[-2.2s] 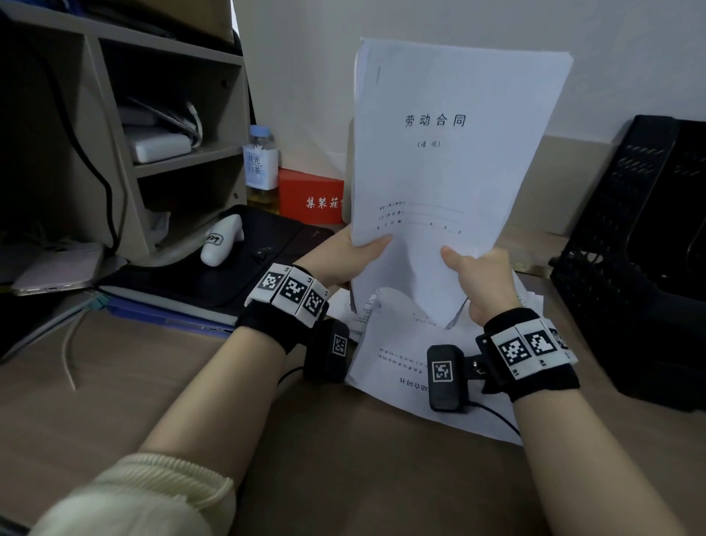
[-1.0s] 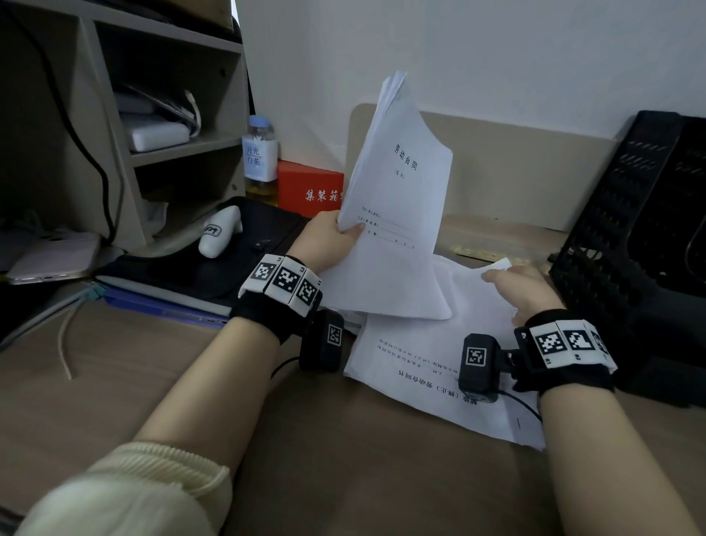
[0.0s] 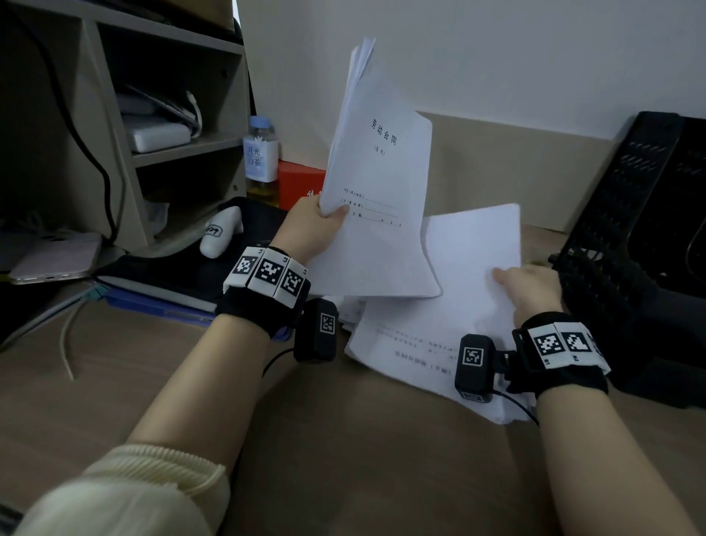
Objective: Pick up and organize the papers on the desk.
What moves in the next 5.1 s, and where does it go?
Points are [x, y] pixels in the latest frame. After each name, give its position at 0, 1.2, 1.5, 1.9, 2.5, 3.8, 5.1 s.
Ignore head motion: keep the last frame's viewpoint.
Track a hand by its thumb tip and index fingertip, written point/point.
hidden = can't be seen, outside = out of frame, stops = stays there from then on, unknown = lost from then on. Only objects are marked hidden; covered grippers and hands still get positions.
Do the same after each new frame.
stack of white papers: [373, 190] [353, 168] [357, 147] [337, 154] [359, 171] [397, 176] [410, 155]
stapled contract termination form: [452, 309] [412, 275] [416, 266] [454, 221] [376, 186] [418, 190] [400, 154]
left hand: [347, 202]/[344, 200] [328, 187]/[327, 183] [328, 172]/[327, 166] [317, 171]/[318, 173] [353, 186]/[357, 198] [387, 196]/[394, 188] [362, 182]/[361, 165]
right hand: [492, 275]/[496, 278] [435, 287]/[433, 285] [454, 269]/[462, 281] [497, 250]/[484, 266] [420, 218]/[411, 250] [390, 226]/[382, 203] [471, 214]/[483, 208]

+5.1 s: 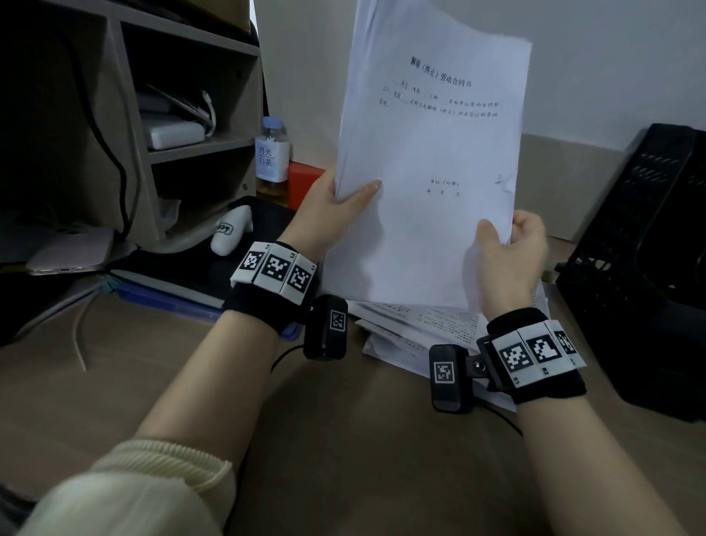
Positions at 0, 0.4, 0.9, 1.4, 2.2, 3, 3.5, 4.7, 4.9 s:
stack of white papers: [425, 160] [450, 165] [442, 192] [437, 196] [434, 197] [441, 185] [388, 175] [364, 164] [363, 162]
stapled contract termination form: [432, 160] [455, 165] [444, 195] [439, 199] [436, 197] [443, 185] [393, 176] [370, 164] [369, 162]
left hand: [376, 185]/[375, 168] [400, 191]/[385, 166] [397, 205]/[381, 183] [404, 203]/[384, 183] [397, 223]/[391, 211] [399, 212]/[397, 198] [359, 189]/[356, 191] [336, 177]/[333, 179] [336, 176]/[332, 177]
right hand: [483, 220]/[495, 215] [481, 234]/[500, 210] [476, 236]/[498, 222] [477, 219]/[478, 225] [452, 239]/[459, 238] [463, 228]/[472, 226] [469, 240]/[504, 214] [397, 332]/[413, 289] [398, 330]/[411, 287]

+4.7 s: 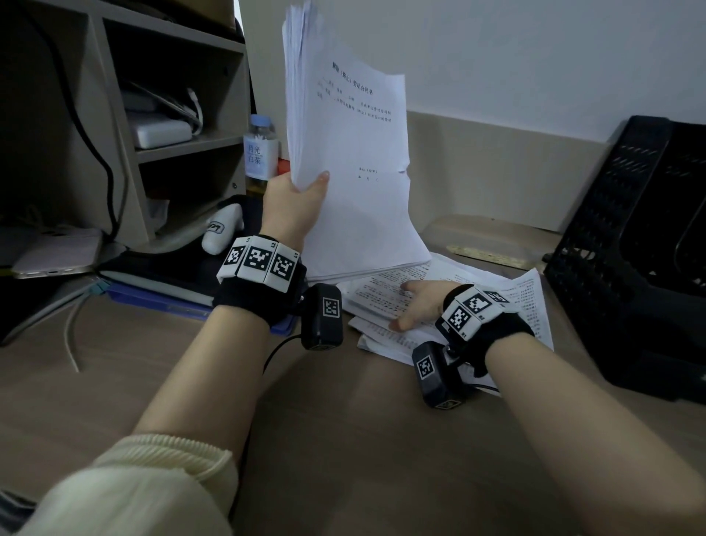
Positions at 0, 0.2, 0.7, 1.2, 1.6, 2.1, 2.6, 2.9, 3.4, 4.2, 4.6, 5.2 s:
stack of white papers: [353, 160] [352, 158] [348, 155] [343, 144] [311, 120] [367, 182] [363, 186] [375, 188] [390, 185] [382, 193] [386, 200] [424, 182]
stapled contract termination form: [359, 160] [357, 158] [352, 157] [348, 146] [315, 120] [374, 182] [363, 117] [370, 115] hidden hidden hidden hidden
densely printed paper: [425, 290] [425, 290] [422, 287] [413, 269] [441, 232] [439, 199] [398, 207] [402, 209] [413, 201] [392, 201] [393, 206] [430, 186]
left hand: [326, 173]/[323, 175] [325, 172]/[322, 174] [321, 171]/[319, 171] [318, 163]/[313, 163] [290, 142]/[285, 147] [347, 187]/[347, 199] [354, 203]/[351, 198] [350, 188]/[355, 190] [351, 173]/[366, 184] [330, 181]/[343, 193] [353, 194]/[354, 193] [374, 202]/[383, 193]
right hand: [390, 325]/[405, 283] [391, 323]/[402, 281] [411, 329]/[394, 285] [427, 288]/[420, 271] [437, 263]/[447, 253] [437, 198]/[444, 176] [359, 249]/[356, 209] [353, 242]/[362, 205] [349, 223]/[364, 190] [431, 239]/[436, 245] [436, 232]/[443, 234] [452, 232]/[466, 219]

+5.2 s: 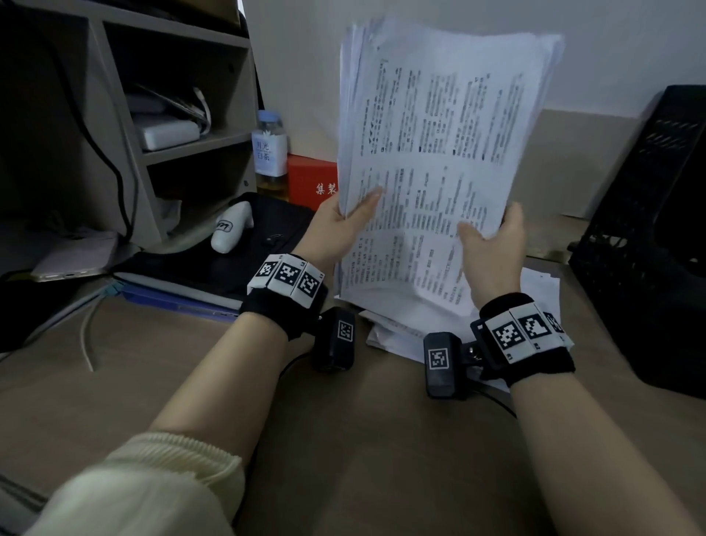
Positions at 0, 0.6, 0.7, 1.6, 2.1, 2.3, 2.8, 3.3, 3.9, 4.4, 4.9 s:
stack of white papers: [432, 171] [425, 182] [418, 178] [346, 153] [358, 155] [358, 152] [360, 153] [351, 137] [348, 176] [349, 190] [380, 173]
densely printed paper: [436, 175] [428, 185] [421, 182] [350, 153] [362, 155] [363, 152] [364, 153] [355, 137] [353, 176] [353, 190] hidden
paper with yellow highlights: [447, 313] [447, 313] [447, 313] [447, 313] [447, 313] [447, 313] [418, 291] [406, 259] [503, 180] [524, 160] [424, 201]
left hand: [379, 195]/[389, 185] [383, 215]/[382, 209] [383, 208]/[382, 205] [320, 174]/[317, 168] [333, 177]/[330, 171] [333, 175]/[331, 169] [333, 177]/[332, 169] [324, 165]/[322, 159] [323, 191]/[319, 186] [329, 203]/[323, 204] [342, 210]/[349, 203]
right hand: [464, 223]/[478, 209] [438, 241]/[446, 233] [437, 239]/[447, 233] [414, 337]/[418, 286] [434, 342]/[418, 288] [431, 343]/[409, 297] [419, 325]/[407, 296] [462, 259]/[465, 264] [549, 211]/[555, 201] [559, 237]/[598, 224] [483, 220]/[477, 210]

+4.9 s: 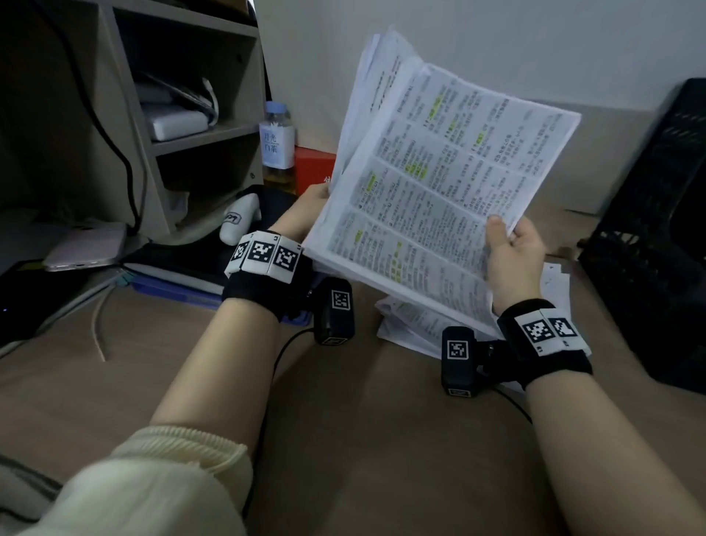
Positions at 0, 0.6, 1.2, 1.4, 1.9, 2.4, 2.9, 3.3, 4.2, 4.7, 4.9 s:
stack of white papers: [392, 166] [416, 194] [433, 193] [444, 167] [462, 145] [440, 170] [437, 174] [433, 173] [416, 219] [413, 219] [409, 219]
paper with yellow highlights: [443, 193] [454, 198] [443, 196] [449, 170] [466, 148] [442, 172] [439, 176] [435, 175] [420, 219] [417, 220] [413, 219]
paper with pink and green highlights: hidden hidden hidden hidden hidden hidden hidden hidden [496, 301] [498, 286] [497, 274]
left hand: [352, 203]/[359, 196] [362, 200]/[376, 206] [375, 216]/[390, 201] [373, 197]/[380, 179] [393, 203]/[400, 185] [393, 207]/[392, 192] [396, 218]/[395, 211] [386, 197]/[393, 188] [385, 216]/[386, 215] stops
right hand: [495, 215]/[490, 204] [499, 222]/[504, 212] [501, 211]/[523, 202] [480, 211]/[498, 190] [482, 209]/[515, 170] [453, 221]/[463, 207] [445, 233]/[459, 221] [448, 230]/[454, 218] [523, 275]/[543, 273] [533, 280]/[553, 276] [527, 281]/[541, 283]

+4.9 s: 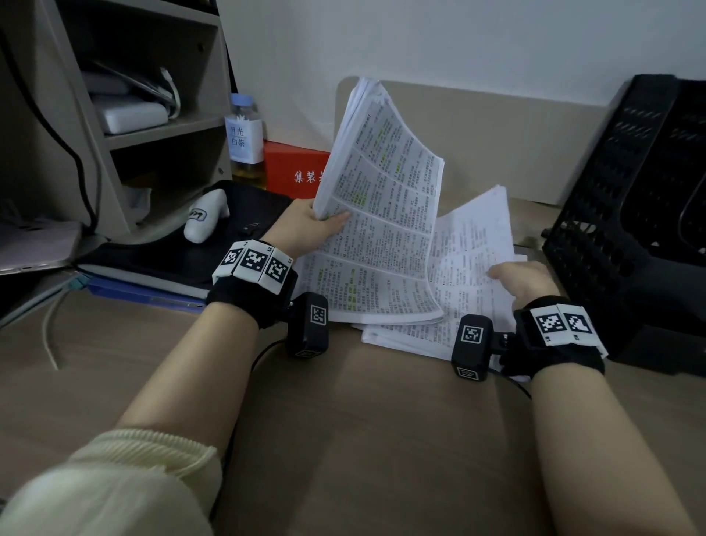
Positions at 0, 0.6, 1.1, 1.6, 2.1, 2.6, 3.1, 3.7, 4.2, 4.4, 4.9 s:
stack of white papers: [377, 212] [353, 194] [346, 203] [345, 204] [340, 170] [392, 179] [412, 179] [435, 123] [402, 167] [399, 169] [396, 170]
paper with yellow highlights: [382, 212] [358, 194] [350, 203] [350, 204] [327, 140] hidden hidden hidden hidden hidden hidden
paper with pink and green highlights: [466, 265] [505, 213] [530, 171] [534, 172] [423, 191] [416, 185] [419, 184] [437, 129] [405, 170] [402, 171] [399, 172]
left hand: [351, 212]/[353, 212] [326, 191]/[325, 192] [326, 202]/[324, 204] [327, 203]/[324, 202] [330, 198]/[332, 205] [340, 185]/[352, 187] [371, 192]/[371, 173] [365, 153]/[365, 135] [362, 204]/[360, 188] [363, 211]/[366, 198] [362, 222]/[359, 214]
right hand: [493, 271]/[507, 272] [524, 233]/[524, 227] [539, 216]/[560, 198] [540, 217]/[560, 199] [467, 210]/[462, 201] [455, 209]/[452, 195] [463, 201]/[505, 178] [462, 170]/[488, 151] [416, 220]/[425, 201] [410, 231]/[417, 216] [408, 239]/[413, 225]

